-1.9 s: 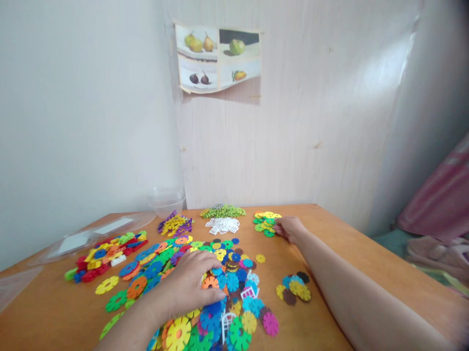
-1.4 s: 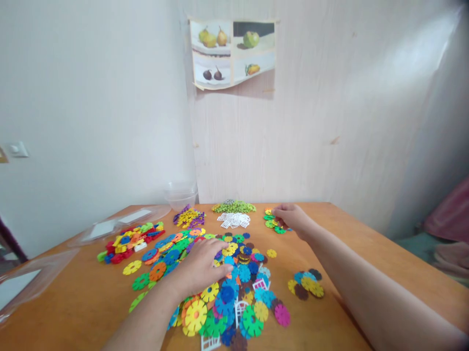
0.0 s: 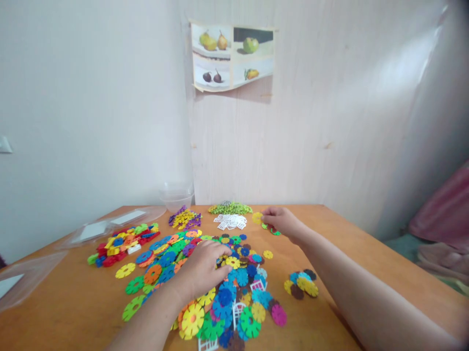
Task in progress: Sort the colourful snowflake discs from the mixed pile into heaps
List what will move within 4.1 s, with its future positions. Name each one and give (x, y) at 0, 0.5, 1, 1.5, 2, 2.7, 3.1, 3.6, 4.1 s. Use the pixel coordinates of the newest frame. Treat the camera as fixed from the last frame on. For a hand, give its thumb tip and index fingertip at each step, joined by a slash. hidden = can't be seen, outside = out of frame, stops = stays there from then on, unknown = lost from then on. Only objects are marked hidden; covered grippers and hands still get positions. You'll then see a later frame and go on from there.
yellow snowflake disc: (258, 218) (279, 215) hidden hidden hidden hidden hidden hidden hidden
yellow snowflake disc: (232, 262) (234, 259) (225, 240) (227, 240) (230, 241) (287, 222) hidden hidden hidden
left hand: (230, 268)/(234, 258) (232, 260)/(233, 266) (222, 237)/(221, 246) (224, 242)/(225, 238) (228, 244)/(227, 234) (208, 230)/(206, 226) (204, 234)/(205, 233) (211, 255)/(214, 255) (213, 256)/(218, 255)
right hand: (263, 221)/(263, 221) (285, 218)/(288, 217) (283, 220)/(286, 219) (278, 215)/(279, 215) (234, 244)/(237, 246) (292, 223)/(293, 221) (290, 223)/(291, 223) (289, 225)/(290, 223) (286, 218)/(286, 218)

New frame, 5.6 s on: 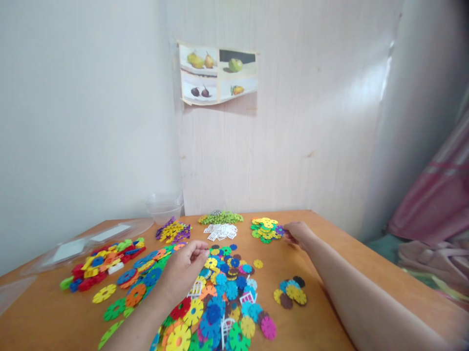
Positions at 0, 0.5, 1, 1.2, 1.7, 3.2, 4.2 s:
yellow snowflake disc: (211, 263) (211, 263) (211, 263) (211, 263) (207, 269) (274, 231) hidden
left hand: (210, 251)/(210, 248) (208, 252)/(209, 253) (206, 254)/(208, 257) (204, 262)/(209, 256) (210, 275)/(216, 271) (207, 253)/(209, 249) (197, 286)/(208, 275)

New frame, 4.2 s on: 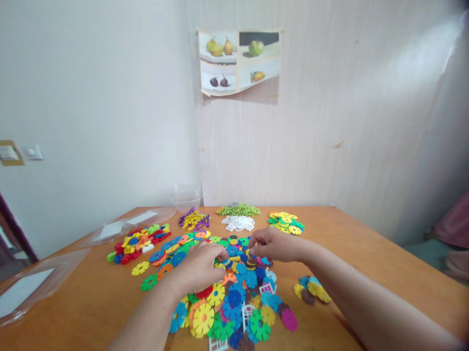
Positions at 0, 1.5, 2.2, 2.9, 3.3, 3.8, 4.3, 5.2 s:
yellow snowflake disc: (226, 261) (233, 252) (295, 229) (293, 229) hidden hidden hidden hidden
red snowflake disc: hidden hidden hidden hidden (207, 250) (209, 247) (234, 251) (294, 227)
left hand: (218, 271)/(228, 262) (233, 253)/(234, 246) (226, 239)/(227, 241) (212, 235)/(213, 236) (207, 254)/(214, 250) (209, 243)/(215, 243) (235, 246)/(235, 238) (226, 235)/(225, 234)
right hand: (254, 254)/(252, 253) (241, 259)/(241, 262) (298, 224)/(302, 226) (293, 221)/(296, 223) (272, 221)/(278, 226) (260, 228)/(264, 233) (236, 257)/(238, 258) (297, 226)/(301, 225)

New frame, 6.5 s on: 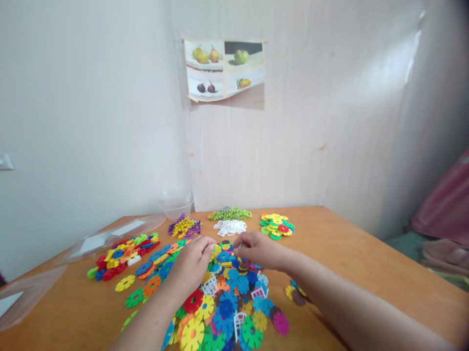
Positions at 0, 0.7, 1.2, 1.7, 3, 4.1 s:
yellow snowflake disc: (215, 250) (278, 219) (283, 226) hidden hidden hidden
yellow snowflake disc: hidden hidden hidden (208, 257) (222, 251) (285, 226)
left hand: (216, 245)/(217, 253) (219, 244)/(220, 244) (216, 243)/(217, 244) (207, 245)/(208, 245) (220, 243)/(220, 252) (222, 244)/(223, 245)
right hand: (236, 253)/(237, 251) (281, 219)/(283, 220) (288, 227)/(290, 226) (289, 229)/(291, 225) (239, 242)/(241, 244) (289, 222)/(293, 222)

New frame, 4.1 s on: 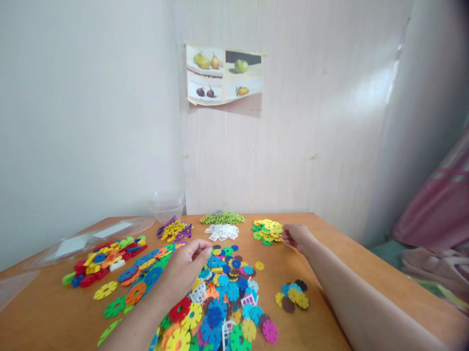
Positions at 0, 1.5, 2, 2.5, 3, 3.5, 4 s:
left hand: (213, 249)/(214, 250) (206, 247)/(206, 249) (200, 245)/(199, 246) (197, 246)/(197, 247) (204, 264)/(205, 268) (195, 291)/(203, 287) (196, 292)/(197, 292)
right hand: (281, 228)/(284, 229) (292, 231)/(296, 234) (293, 245)/(297, 249) (289, 245)/(292, 252) (281, 248)/(287, 260) (279, 250)/(284, 260) (278, 250)/(283, 262)

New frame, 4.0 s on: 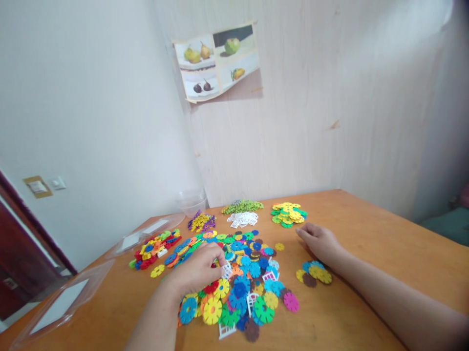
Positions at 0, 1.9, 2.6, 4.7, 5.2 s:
green snowflake disc: hidden (245, 236) (246, 236) hidden (285, 210)
left hand: (222, 270)/(223, 270) (236, 212)/(234, 212) (238, 242)/(243, 239) unknown

